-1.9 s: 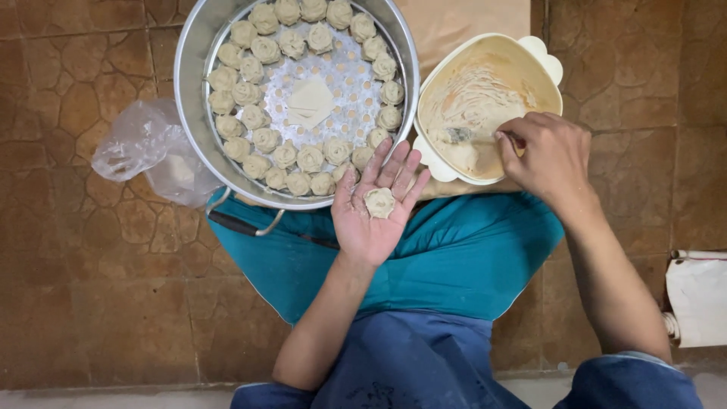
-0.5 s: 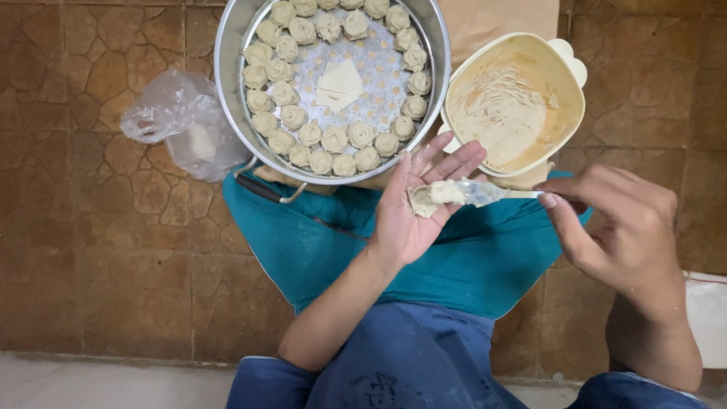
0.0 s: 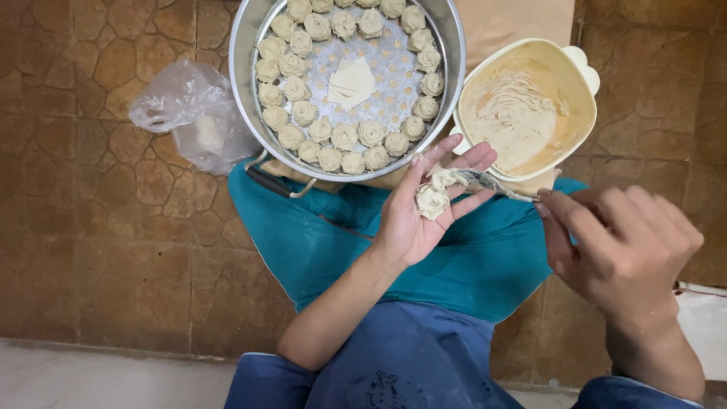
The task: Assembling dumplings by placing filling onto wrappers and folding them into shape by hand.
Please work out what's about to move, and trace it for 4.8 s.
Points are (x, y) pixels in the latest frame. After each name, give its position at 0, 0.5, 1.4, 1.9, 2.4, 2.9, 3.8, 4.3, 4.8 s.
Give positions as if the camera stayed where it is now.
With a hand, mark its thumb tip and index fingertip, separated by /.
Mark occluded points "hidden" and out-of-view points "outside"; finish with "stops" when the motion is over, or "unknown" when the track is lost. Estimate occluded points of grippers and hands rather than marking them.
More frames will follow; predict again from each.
metal fork: (517, 195) (516, 206) (521, 212) (530, 228) (531, 234) (533, 233) (535, 227) (534, 237) (534, 240)
left hand: (419, 158)/(460, 139) (423, 156)/(454, 133) (421, 166)/(448, 132) (416, 168)/(445, 128) (438, 178)/(452, 133) (425, 177)/(455, 134) (425, 167)/(461, 139) (414, 162)/(451, 133) (391, 163)/(435, 141)
right hand: (545, 189)/(547, 203) (544, 202)/(550, 222) (550, 211)/(555, 225) (563, 226)/(562, 240) (570, 233)/(565, 242) (574, 227)/(570, 238) (567, 230)/(573, 235) (569, 245)/(562, 245) (571, 245)/(565, 252)

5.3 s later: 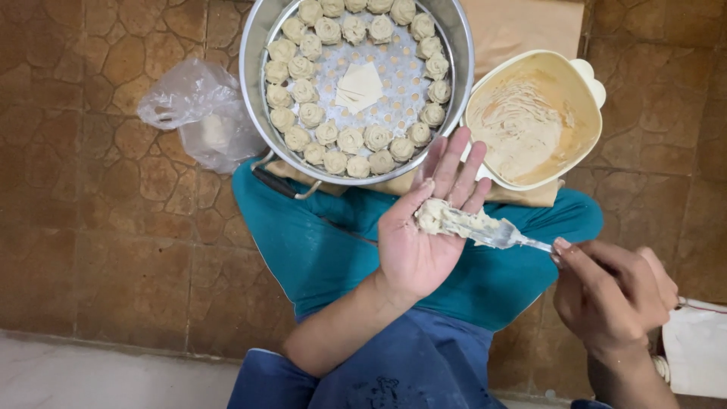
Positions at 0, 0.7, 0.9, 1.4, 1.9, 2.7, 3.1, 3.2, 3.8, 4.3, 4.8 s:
metal fork: (529, 242) (531, 243) (533, 249) (516, 235) (515, 245) (523, 244) (554, 251) (591, 232) (536, 156) (542, 157) (533, 151)
rose-shaped dumpling: (433, 216) (430, 213) (427, 216) (427, 211) (424, 210) (426, 214) (426, 204) (433, 199) (426, 210) (438, 203) (444, 199)
left hand: (432, 182)/(444, 139) (428, 183)/(452, 148) (427, 185)/(448, 148) (425, 184)/(448, 149) (412, 183)/(438, 139) (394, 168)/(443, 142) (386, 162)/(437, 128) (396, 154)/(450, 122) (401, 169)/(445, 154) (418, 165)/(457, 156) (435, 164)/(471, 158)
right hand: (566, 244)/(557, 242) (570, 247)/(561, 254) (578, 254)/(562, 251) (548, 235)/(540, 237) (549, 250)/(539, 248) (560, 248)/(555, 249) (595, 255)/(590, 257) (633, 235)/(621, 237) (550, 149)/(556, 171) (549, 156)/(568, 169) (546, 149)/(551, 153)

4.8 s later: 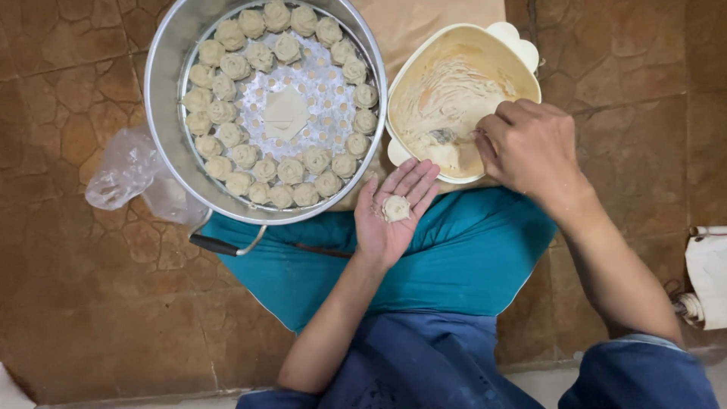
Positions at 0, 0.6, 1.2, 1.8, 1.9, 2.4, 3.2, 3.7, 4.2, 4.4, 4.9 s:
metal fork: (471, 136) (467, 127) (471, 117) (467, 129) (469, 130) (479, 117) (467, 123) (505, 101) (535, 117) (492, 136) (473, 138)
left hand: (376, 175)/(412, 158) (375, 176)/(412, 158) (374, 173)/(413, 160) (378, 176)/(414, 159) (378, 176)/(414, 159) (377, 174)/(415, 159) (375, 171)/(416, 158) (377, 173)/(416, 158) (366, 163)/(414, 141) (370, 168)/(415, 152) (384, 168)/(422, 161)
right hand: (484, 132)/(491, 134) (478, 127)/(481, 124) (481, 112)/(488, 116) (471, 118)/(486, 130) (476, 118)/(491, 132) (490, 105)/(493, 107) (487, 115)/(483, 117) (525, 97)/(528, 100) (560, 112)/(573, 118) (504, 134)/(517, 137) (485, 130)/(512, 148)

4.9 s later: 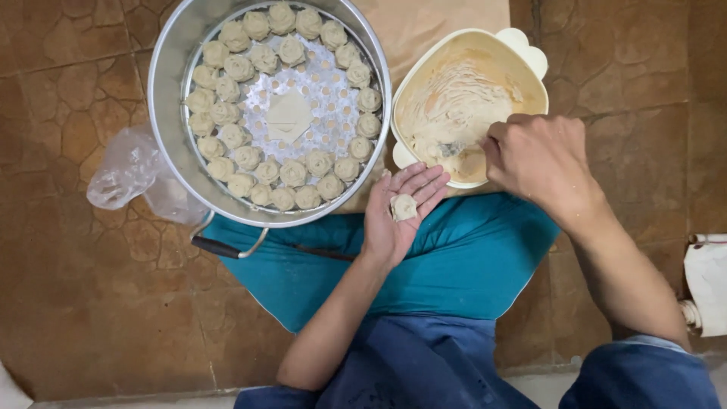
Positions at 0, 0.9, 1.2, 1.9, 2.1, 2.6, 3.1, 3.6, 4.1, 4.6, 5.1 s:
metal fork: (477, 144) (488, 111) (519, 104) (512, 104) (518, 97) (527, 93) (549, 136) (556, 153) (557, 160) (571, 170) (586, 175)
rose-shaped dumpling: (402, 207) (402, 204) (400, 205) (405, 205) (405, 205) (404, 204) (428, 212) (445, 214) (465, 211) stops
left hand: (387, 173)/(426, 167) (381, 168)/(425, 160) (378, 170)/(423, 158) (392, 169)/(427, 153) (392, 169)/(426, 153) (396, 172)/(428, 153) (426, 177)/(456, 156) (442, 179)/(471, 157) (462, 177)/(488, 154) (457, 176)/(475, 148) (456, 174)/(476, 149)
right hand: (489, 137)/(516, 156) (503, 109)/(507, 116) (543, 105)/(552, 107) (528, 95)/(534, 100) (544, 89)/(547, 101) (546, 91)/(565, 102) (585, 139)/(563, 133) (587, 184)/(563, 152) (571, 183)/(566, 159) (604, 193)/(582, 169) (625, 203)/(600, 176)

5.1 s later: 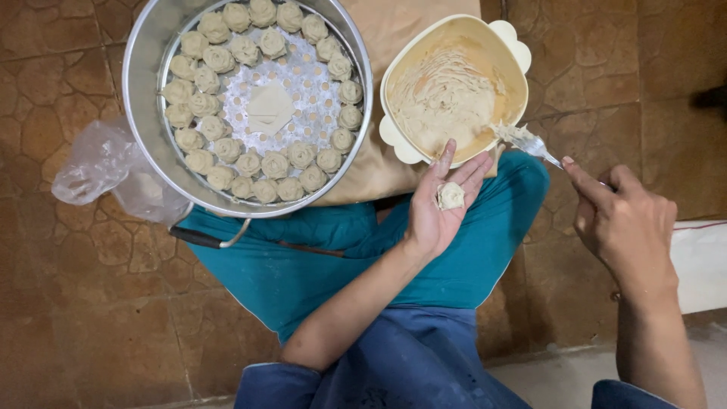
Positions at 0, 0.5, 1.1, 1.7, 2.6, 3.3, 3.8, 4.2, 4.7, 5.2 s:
metal fork: (556, 161) (572, 154) (563, 115) (545, 101) (522, 100) (520, 94) (501, 163) (489, 176) (503, 177) (483, 183)
rose-shaped dumpling: (450, 195) (451, 192) (449, 190) (449, 189) (448, 186) (414, 189) (409, 184) (408, 192) (401, 191) (396, 197)
left hand: (436, 160)/(455, 138) (433, 156)/(462, 138) (430, 154)/(465, 140) (431, 151)/(469, 139) (429, 147)/(472, 138) (386, 151)/(433, 135) (377, 144)/(430, 128) (374, 145)/(441, 134) (366, 145)/(432, 129) (358, 148)/(427, 129)
right hand: (591, 187)/(568, 162) (615, 174)/(586, 158) (615, 147)/(588, 129) (602, 117)/(561, 100) (569, 100)/(556, 104) (562, 97)/(545, 86) (538, 165)/(518, 156) (551, 168)/(504, 171) (543, 172)/(523, 177) (535, 179)/(497, 181)

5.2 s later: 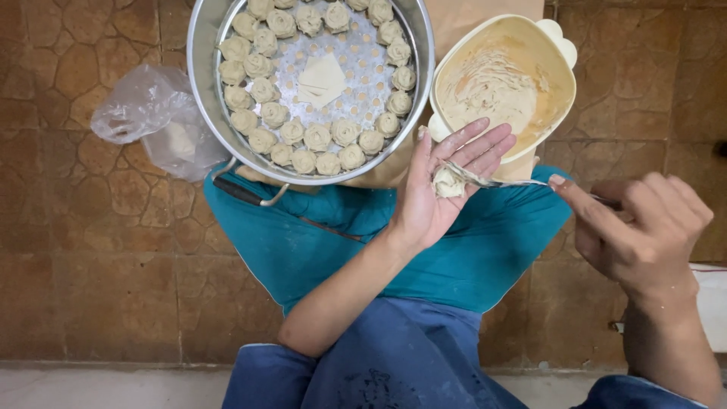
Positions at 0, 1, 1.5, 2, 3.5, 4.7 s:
metal fork: (536, 182) (547, 183) (550, 204) (561, 209) (547, 203) (567, 220)
rose-shaped dumpling: (449, 182) (447, 182) (439, 178) (439, 180) (431, 192) (436, 189)
left hand: (425, 126)/(489, 121) (439, 140)/(485, 119) (423, 136)/(466, 111) (420, 137)/(463, 113) (429, 157)/(464, 114) (436, 151)/(464, 116)
right hand: (591, 184)/(553, 181) (592, 177)/(569, 186) (611, 210)/(570, 210) (620, 211)/(598, 213) (588, 200)/(568, 198) (613, 214)/(592, 216)

